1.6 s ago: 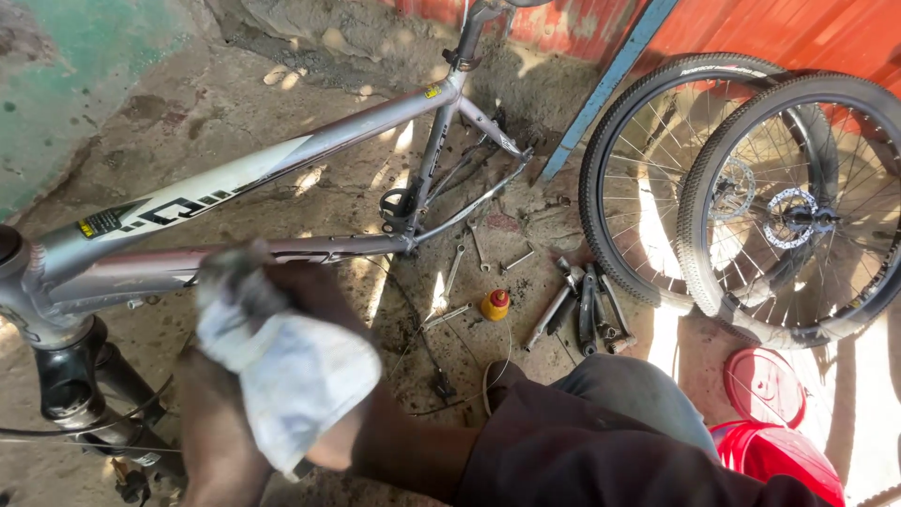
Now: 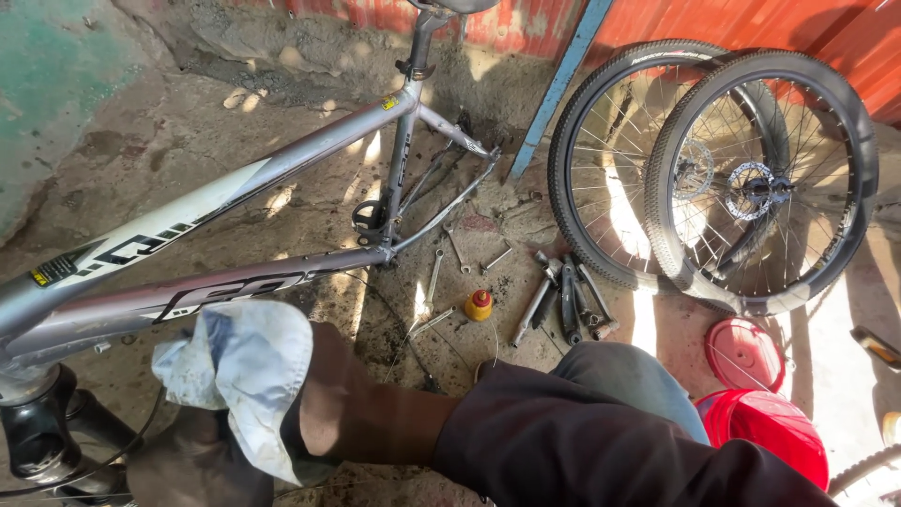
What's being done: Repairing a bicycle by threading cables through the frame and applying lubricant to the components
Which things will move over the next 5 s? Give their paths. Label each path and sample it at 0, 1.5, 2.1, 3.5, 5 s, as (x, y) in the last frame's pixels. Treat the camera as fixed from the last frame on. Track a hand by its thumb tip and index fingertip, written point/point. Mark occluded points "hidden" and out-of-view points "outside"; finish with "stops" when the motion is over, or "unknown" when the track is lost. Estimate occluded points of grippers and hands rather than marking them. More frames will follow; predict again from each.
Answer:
white stained rag: (242, 369) (556, 347) stops
small T-handled chain tool: hidden (436, 442) (414, 458) hidden (396, 358)
left hand: (244, 393)/(230, 390) (313, 442)/(304, 423) (317, 454)/(302, 448) (321, 442)/(307, 439) (274, 474)/(322, 474)
right hand: (267, 363)/(258, 352) (448, 447)/(447, 436) (438, 464)/(430, 454) (424, 444)/(427, 452) (330, 440)/(339, 496)

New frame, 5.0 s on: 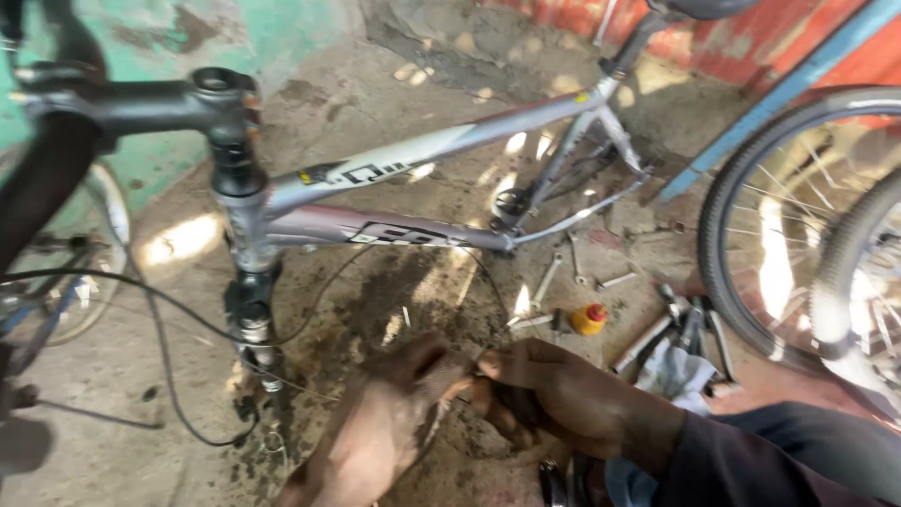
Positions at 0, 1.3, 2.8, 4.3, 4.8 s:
small dark ring-shaped part: (476, 372) (471, 360) (469, 340) (443, 431) (447, 401)
left hand: (450, 366)/(480, 383) (466, 367)/(448, 376) (467, 366)/(476, 346) (434, 448)/(426, 450) (440, 406)/(437, 436)
right hand: (484, 361)/(481, 409) (478, 374)/(489, 381) (478, 350)/(485, 398) (457, 434)/(477, 462) (458, 402)/(475, 459)

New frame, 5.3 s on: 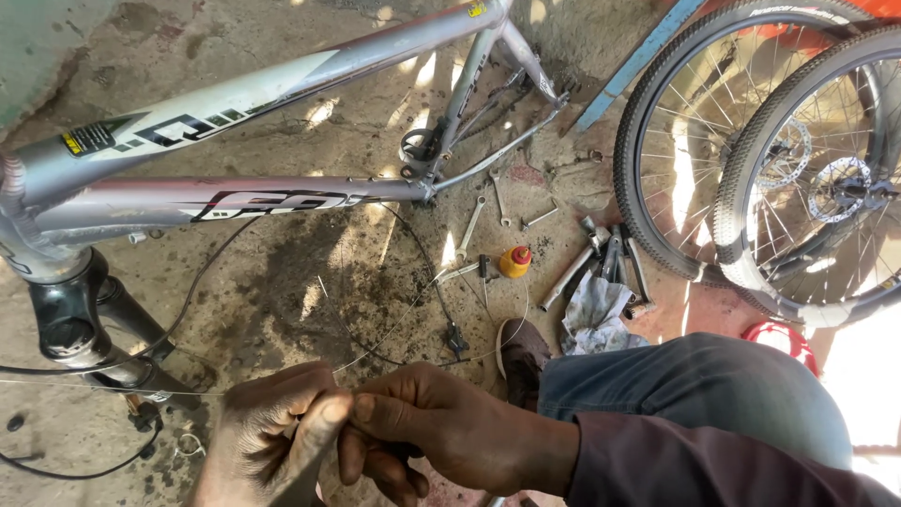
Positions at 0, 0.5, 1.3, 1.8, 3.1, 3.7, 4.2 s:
white stained rag: (597, 314) (597, 314) (597, 314) (597, 314) (597, 314) (629, 367) (634, 363)
black crank arm: (612, 255) (612, 255) (612, 255) (612, 255) (612, 255) (612, 255) (634, 270)
small dark ring-shaped part: (348, 401) (339, 385) (348, 347) hidden hidden (527, 310) (550, 319)
left hand: (350, 404)/(342, 445) (317, 388)/(335, 395) (334, 378)/(347, 359) (458, 281)/(467, 295) (570, 300)/(576, 312) (526, 316)/(531, 322) (549, 325)/(551, 328)
right hand: (359, 397)/(356, 471) (348, 409)/(348, 446) (407, 349)/(423, 343) (508, 298)/(499, 298) (588, 289)/(580, 286) (599, 351)/(600, 350) (602, 316)/(615, 302)

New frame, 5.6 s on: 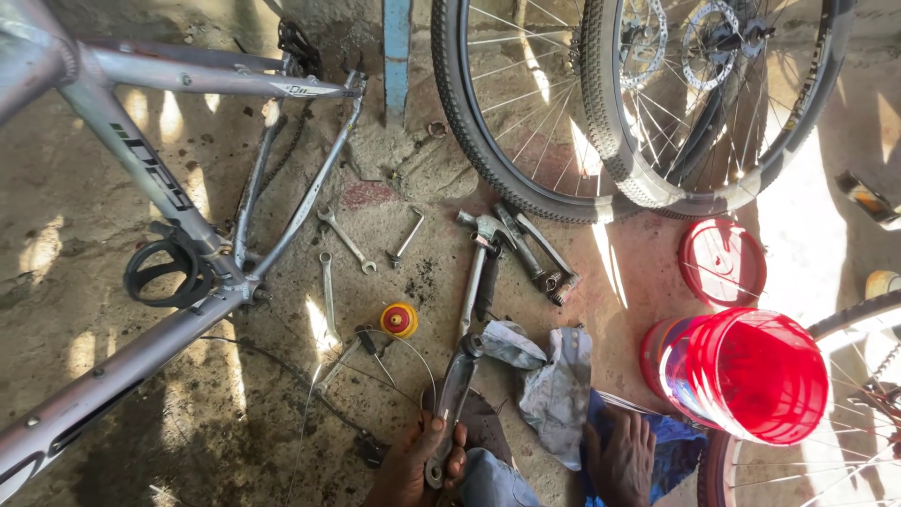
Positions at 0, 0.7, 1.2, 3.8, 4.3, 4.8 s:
blue cloth: (648, 444) (501, 439) hidden hidden hidden hidden
black crank arm: (450, 408) outside hidden outside outside outside
left hand: (437, 423)/(452, 428) outside outside outside unknown
right hand: (585, 430)/(609, 412) (479, 314)/(486, 290) outside outside outside outside

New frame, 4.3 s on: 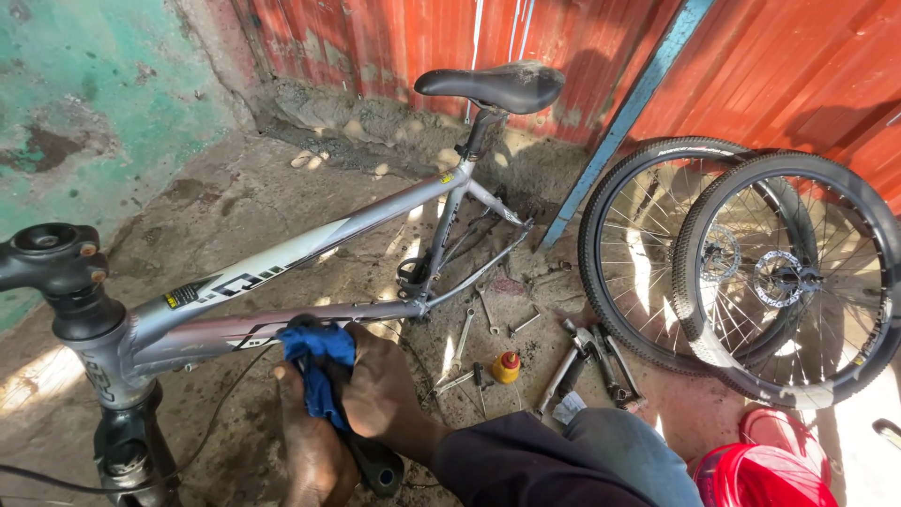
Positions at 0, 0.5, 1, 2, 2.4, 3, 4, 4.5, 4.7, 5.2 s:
blue cloth: (318, 363) (325, 377) (393, 286) (284, 384) (306, 346) (287, 377) (324, 321) (303, 347) (296, 345) (305, 329)
black crank arm: (346, 420) (343, 423) (340, 425) (239, 378) (310, 406) (272, 359) (297, 289) (275, 297) (265, 297) (295, 312)
right hand: (301, 373)/(307, 355) (325, 332)/(325, 312) (408, 278)/(416, 233) (290, 401)/(297, 381) (310, 352)/(310, 308) (282, 381)/(275, 366) (321, 328)/(309, 319) (308, 358)/(288, 336) (306, 357)/(279, 329) (313, 347)/(291, 326)

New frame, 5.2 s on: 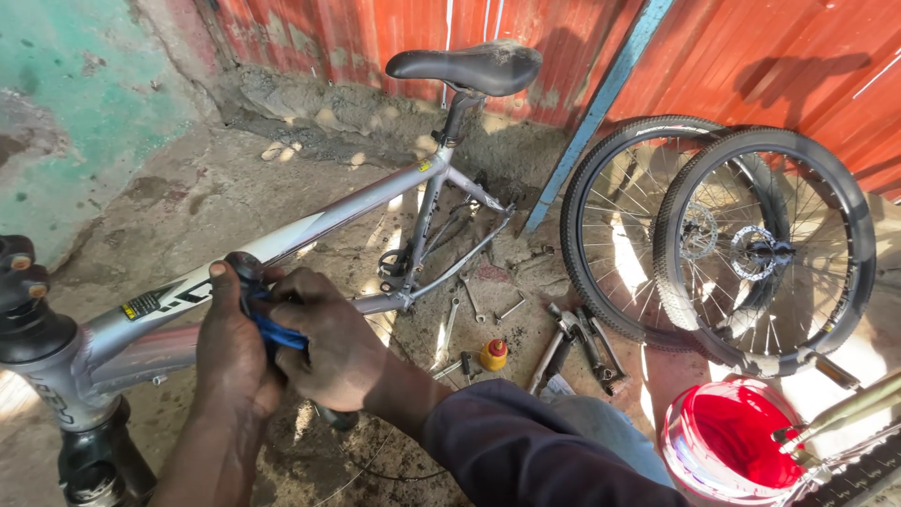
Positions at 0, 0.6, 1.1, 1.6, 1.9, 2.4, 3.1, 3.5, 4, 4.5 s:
blue cloth: (279, 330) (254, 380) (311, 324) (256, 357) (249, 414) (233, 357) (254, 361) (284, 330) (322, 337) (337, 342)
black crank arm: (268, 313) (200, 323) (251, 320) (244, 333) (202, 349) (248, 396) (257, 386) (281, 407) (330, 476) (339, 488)
left hand: (208, 263)/(277, 273) (114, 257)/(156, 254) (186, 281)/(240, 278) (181, 295)/(258, 290) (107, 300)/(190, 292) (126, 315)/(209, 281) (146, 326)/(251, 301) (183, 319)/(271, 318) (312, 349)/(344, 404) (316, 358)/(358, 375)
right hand: (288, 348)/(263, 327) (279, 389)/(231, 368) (274, 362)/(242, 309) (257, 388)/(231, 360) (271, 432)/(228, 417) (265, 395)/(238, 390) (260, 374)/(242, 351) (292, 342)/(271, 284) (310, 290)/(321, 328) (321, 297)/(315, 333)

